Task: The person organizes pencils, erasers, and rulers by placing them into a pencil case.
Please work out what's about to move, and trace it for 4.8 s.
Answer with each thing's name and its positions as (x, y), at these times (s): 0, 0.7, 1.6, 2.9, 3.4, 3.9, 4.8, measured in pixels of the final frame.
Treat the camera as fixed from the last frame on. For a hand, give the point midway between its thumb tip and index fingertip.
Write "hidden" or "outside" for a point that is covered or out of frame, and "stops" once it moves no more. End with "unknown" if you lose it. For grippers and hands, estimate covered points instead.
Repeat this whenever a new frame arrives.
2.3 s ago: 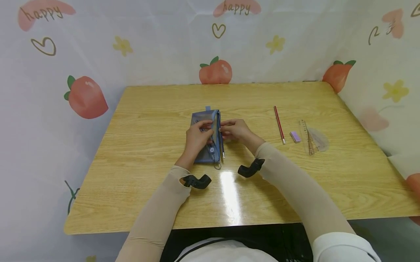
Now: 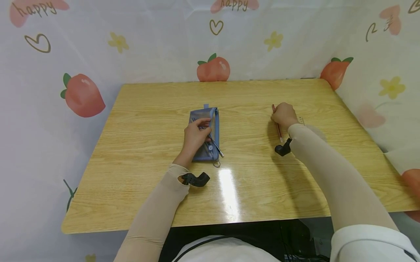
red pencil: (277, 123) (277, 123) (267, 124) (240, 134) (231, 135) (226, 135) (220, 134)
right hand: (274, 118) (275, 119) (266, 118) (238, 127) (229, 128) (224, 129) (218, 128)

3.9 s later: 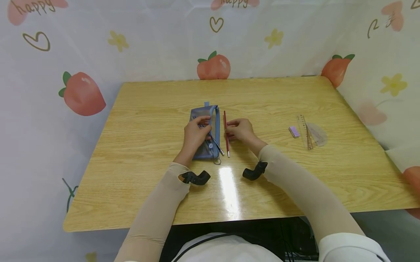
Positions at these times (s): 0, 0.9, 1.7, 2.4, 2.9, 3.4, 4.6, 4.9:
red pencil: (226, 133) (220, 132) (218, 131) (216, 132) (215, 132) (213, 134) hidden hidden
right hand: (225, 127) (218, 127) (216, 127) (214, 124) (213, 124) (211, 126) (210, 129) (215, 128)

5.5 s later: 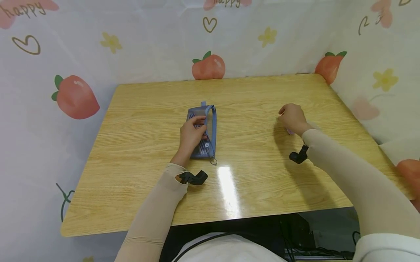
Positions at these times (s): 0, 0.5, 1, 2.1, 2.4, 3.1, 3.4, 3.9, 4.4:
purple eraser: (289, 130) (290, 130) (290, 130) (283, 129) (277, 129) (260, 129) (251, 129) (237, 129) (222, 130)
right hand: (277, 115) (287, 124) (288, 127) (283, 125) (277, 123) (260, 124) (251, 125) (237, 124) (223, 126)

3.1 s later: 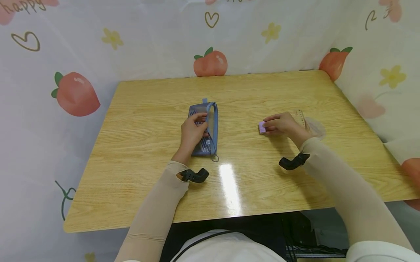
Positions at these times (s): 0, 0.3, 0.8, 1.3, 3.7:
purple eraser: (262, 127) (253, 127) (239, 127) (223, 127) (211, 130)
right hand: (262, 122) (253, 123) (239, 122) (224, 123) (313, 117)

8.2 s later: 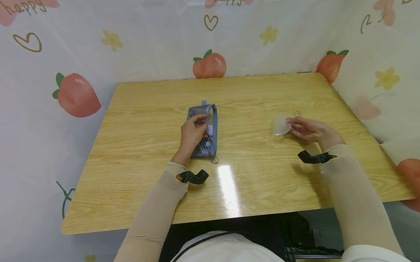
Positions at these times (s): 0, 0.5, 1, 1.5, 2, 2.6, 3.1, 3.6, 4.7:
translucent protractor: (282, 124) (270, 124) (259, 123) (248, 123) (238, 126) (231, 125) (226, 125) (220, 126) (214, 129)
right hand: (289, 119) (276, 118) (266, 118) (255, 118) (244, 121) (236, 119) (232, 120) (227, 121) (217, 123)

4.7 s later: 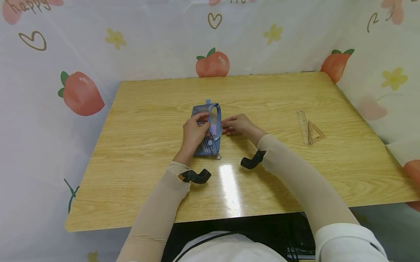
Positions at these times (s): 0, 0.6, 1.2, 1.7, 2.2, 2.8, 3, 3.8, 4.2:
right hand: (220, 123) (216, 123) (265, 114) unknown

